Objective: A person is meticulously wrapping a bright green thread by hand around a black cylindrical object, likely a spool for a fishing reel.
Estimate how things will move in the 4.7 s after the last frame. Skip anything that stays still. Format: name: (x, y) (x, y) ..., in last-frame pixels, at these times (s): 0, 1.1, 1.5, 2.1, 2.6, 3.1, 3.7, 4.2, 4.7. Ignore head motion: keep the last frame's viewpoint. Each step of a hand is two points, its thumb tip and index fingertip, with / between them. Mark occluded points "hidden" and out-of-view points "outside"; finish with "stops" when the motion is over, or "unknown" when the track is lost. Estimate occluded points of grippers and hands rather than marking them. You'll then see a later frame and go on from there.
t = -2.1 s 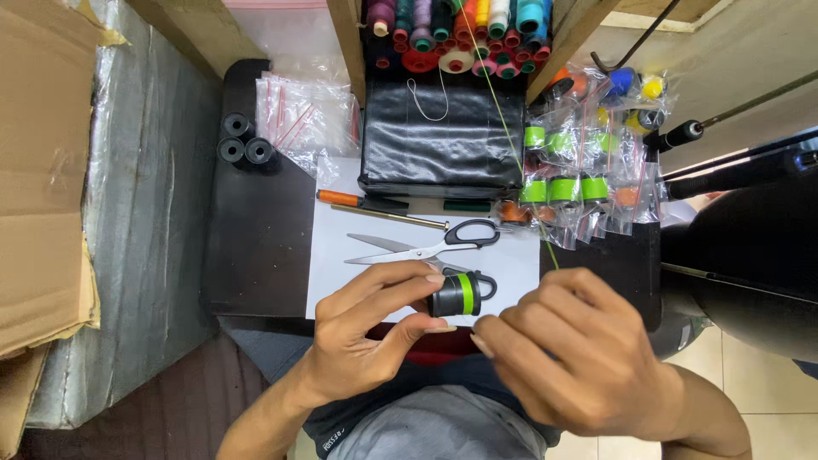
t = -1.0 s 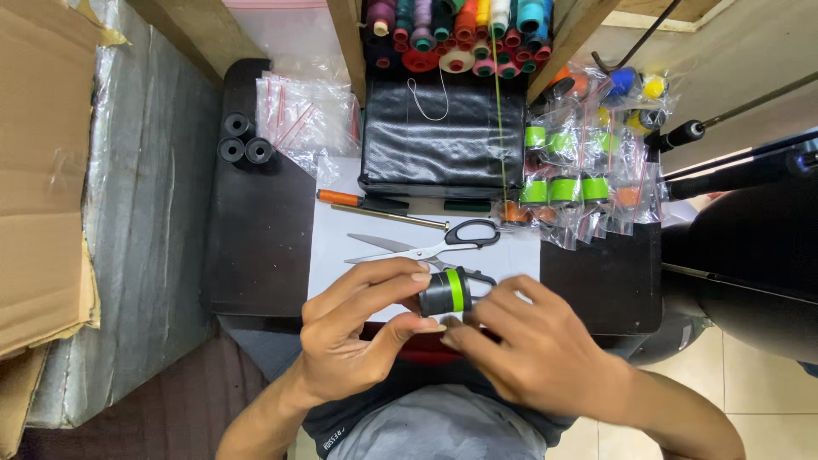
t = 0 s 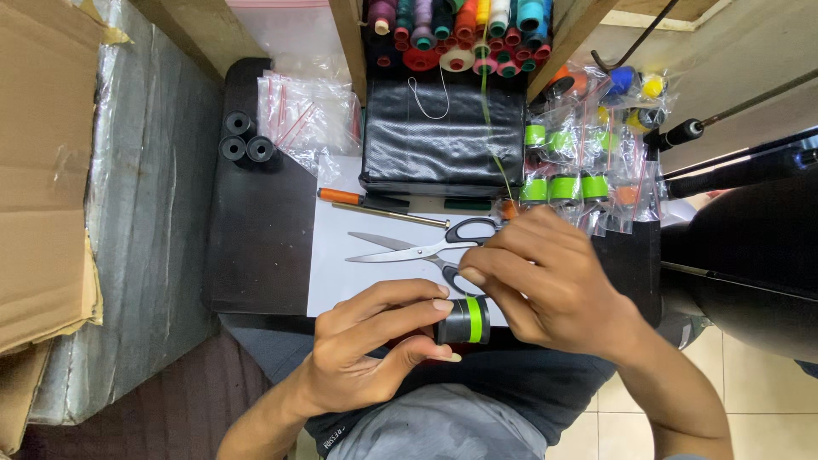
black spool with green thread band: (464, 321) (464, 320) (453, 306) (458, 311) (462, 320) (451, 303) (462, 326) (446, 301) (456, 318)
bright green thread: (493, 151) (508, 155) (485, 152) (497, 149) (494, 141) (507, 143) (505, 146) (505, 144) (516, 149)
left hand: (443, 346)/(443, 307) (446, 342)/(446, 307) (440, 331)/(431, 296) (444, 337)/(440, 300) (445, 344)/(444, 309) (435, 328)/(430, 294) (446, 349)/(442, 312) (428, 322)/(425, 293) (442, 341)/(439, 303)
right hand: (474, 267)/(468, 265) (486, 284)/(486, 286) (473, 299)/(460, 294) (477, 336)/(487, 327) (471, 273)/(473, 271) (456, 369)/(465, 356) (477, 284)/(479, 286) (446, 347)/(468, 347) (485, 339)/(489, 327)

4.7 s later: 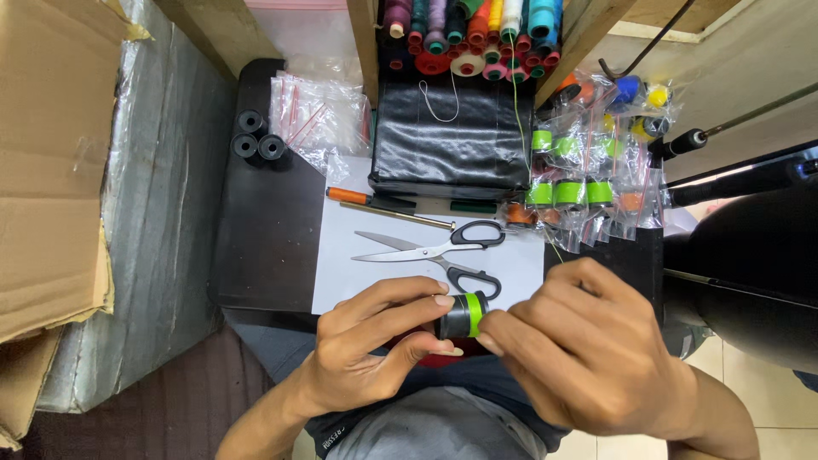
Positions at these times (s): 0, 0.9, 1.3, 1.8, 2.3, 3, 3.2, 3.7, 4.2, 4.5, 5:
black spool with green thread band: (461, 316) (454, 307) (462, 322) (468, 331) (452, 308) (462, 324) (465, 328) (449, 303) (458, 319) (464, 330) (448, 306)
bright green thread: (525, 151) (499, 146) (514, 153) (505, 155) (483, 151) (519, 156) (519, 156) (503, 153) (540, 158) (514, 158) (498, 157)
left hand: (446, 338)/(444, 301) (434, 331)/(434, 295) (443, 345)/(446, 310) (446, 357)/(448, 317) (435, 335)/(429, 299) (446, 347)/(444, 311) (449, 350)/(445, 313) (432, 329)/(426, 294) (441, 343)/(437, 305) (443, 354)/(443, 318) (427, 333)/(427, 296)
right hand: (491, 336)/(495, 325) (459, 367)/(458, 350) (489, 335)/(493, 328) (479, 290)/(484, 291) (451, 321)/(462, 326) (481, 312)/(490, 309) (477, 289)/(482, 289) (455, 332)/(456, 330) (478, 343)/(485, 333) (471, 281)/(472, 279) (452, 368)/(454, 349)

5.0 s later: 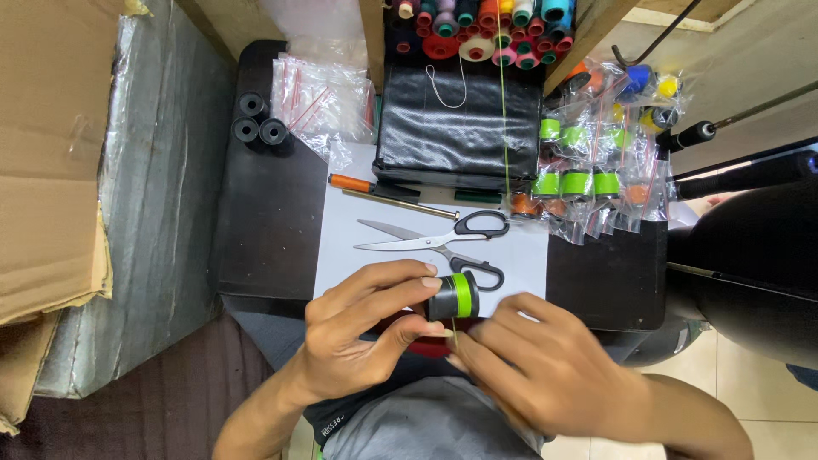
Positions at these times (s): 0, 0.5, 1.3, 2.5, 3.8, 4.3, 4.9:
black spool with green thread band: (452, 296) (465, 320) (457, 306) (445, 291) (456, 298) (467, 326) (453, 303)
bright green thread: (506, 146) (523, 149) (503, 146) (517, 147) (523, 150) (520, 151) (506, 150)
left hand: (431, 324)/(431, 287) (447, 344)/(447, 307) (436, 332)/(434, 293) (428, 314)/(420, 277) (436, 325)/(435, 287) (448, 351)/(448, 314) (433, 327)/(431, 288)
right hand: (454, 359)/(457, 341) (490, 308)/(498, 309) (456, 355)/(467, 349) (448, 346)/(455, 337) (458, 360)/(473, 351) (480, 301)/(488, 291) (456, 360)/(465, 342)

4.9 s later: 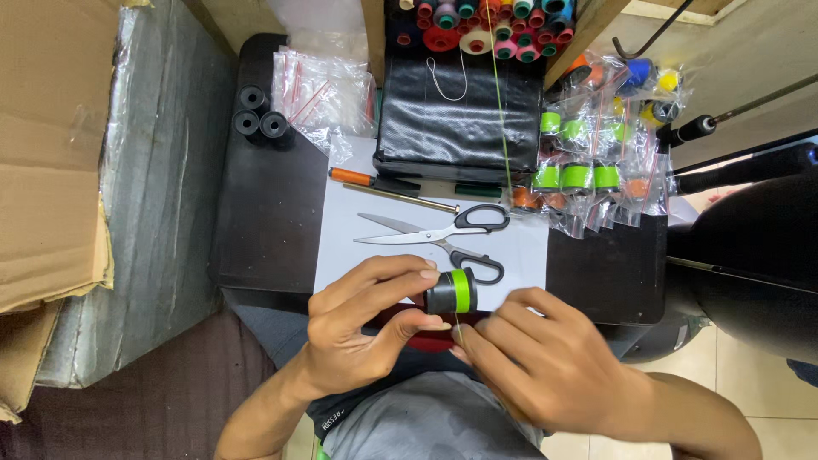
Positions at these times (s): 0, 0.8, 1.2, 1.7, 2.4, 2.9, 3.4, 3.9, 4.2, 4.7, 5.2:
black spool with green thread band: (451, 293) (448, 306) (454, 300) (464, 322) (452, 300) (461, 316) (467, 330) (459, 302) (465, 319) stops
bright green thread: (505, 141) (493, 141) (534, 143) (513, 146) (512, 140) (541, 147) (510, 143) (511, 145) (527, 148) (486, 142) (540, 149)
left hand: (431, 317)/(429, 278) (427, 330)/(424, 289) (432, 327)/(432, 288) (443, 348)/(447, 308) (436, 324)/(432, 288) (446, 340)/(443, 302) (449, 356)/(446, 319) (437, 331)/(438, 290) (451, 342)/(447, 308) (440, 349)/(437, 308) (445, 344)/(440, 304)
right hand: (454, 350)/(463, 333) (473, 295)/(480, 304) (461, 375)/(475, 361) (486, 296)/(487, 293) (456, 320)/(463, 323) (478, 351)/(488, 340) (473, 281)/(467, 285) (458, 348)/(476, 340) (477, 355)/(495, 342) (473, 292)/(449, 295) (482, 370)/(486, 356)

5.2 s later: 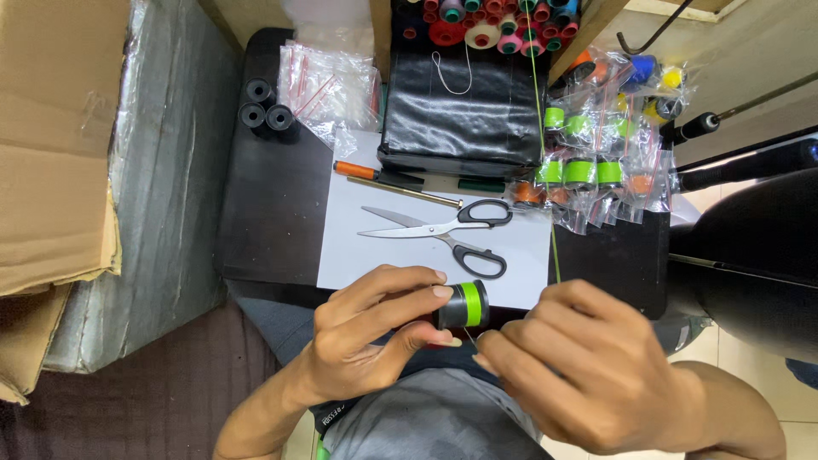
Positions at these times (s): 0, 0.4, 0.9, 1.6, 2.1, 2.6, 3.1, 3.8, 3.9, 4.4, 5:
black spool with green thread band: (461, 305) (470, 326) (455, 295) (470, 318) (469, 318) (460, 294) (469, 320) (460, 299) (464, 306) (469, 320) (454, 302)
bright green thread: (543, 141) (511, 140) (519, 140) (529, 142) (517, 139) (521, 141) (509, 142) (529, 142) (539, 143) (520, 144) (528, 142)
left hand: (446, 333)/(443, 294) (455, 350)/(451, 312) (440, 319)/(435, 282) (455, 343)/(453, 306) (456, 342)/(450, 306) (435, 321)/(440, 283) (453, 341)/(451, 308) (445, 325)/(439, 288) (447, 334)/(444, 295) (451, 345)/(452, 308) (435, 328)/(434, 290)
right hand: (483, 358)/(488, 345) (478, 281)/(475, 273) (450, 347)/(460, 333) (486, 289)/(491, 286) (470, 270)/(465, 268) (469, 356)/(479, 345) (475, 279)/(478, 274) (472, 364)/(478, 349) (482, 356)/(490, 341) (481, 295)/(489, 288) (450, 356)/(464, 345)

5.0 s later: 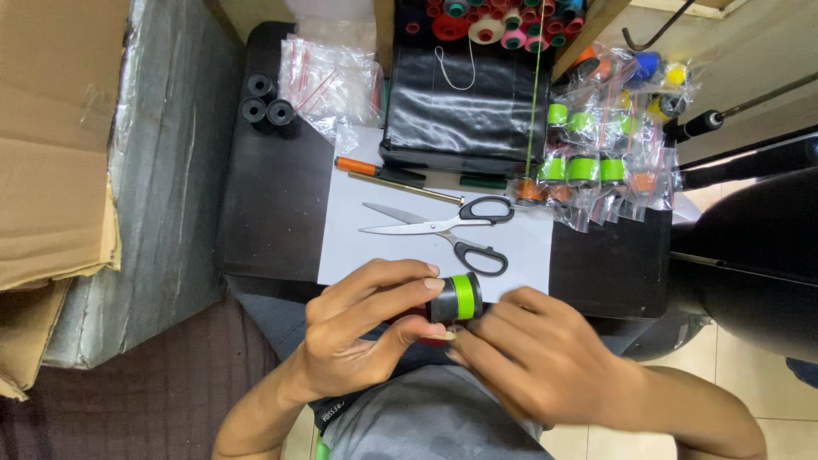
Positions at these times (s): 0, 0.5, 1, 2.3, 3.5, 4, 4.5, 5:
black spool with green thread band: (455, 299) (466, 314) (469, 319) (462, 301) (456, 307) (464, 312) (464, 309) (465, 321)
bright green thread: (530, 138) (540, 142) (535, 142) (537, 145) (495, 142) (540, 146) (537, 147) (511, 147)
left hand: (436, 326)/(434, 287) (450, 340)/(449, 302) (457, 344)/(453, 306) (445, 331)/(441, 294) (442, 337)/(435, 294) (448, 338)/(443, 297) (446, 339)/(444, 294) (453, 349)/(449, 308)
right hand: (450, 354)/(464, 342) (494, 316)/(498, 317) (490, 305)/(495, 307) (487, 362)/(485, 348) (474, 299)/(481, 306) (482, 356)/(494, 343) (477, 351)/(490, 339) (474, 318)/(488, 309)

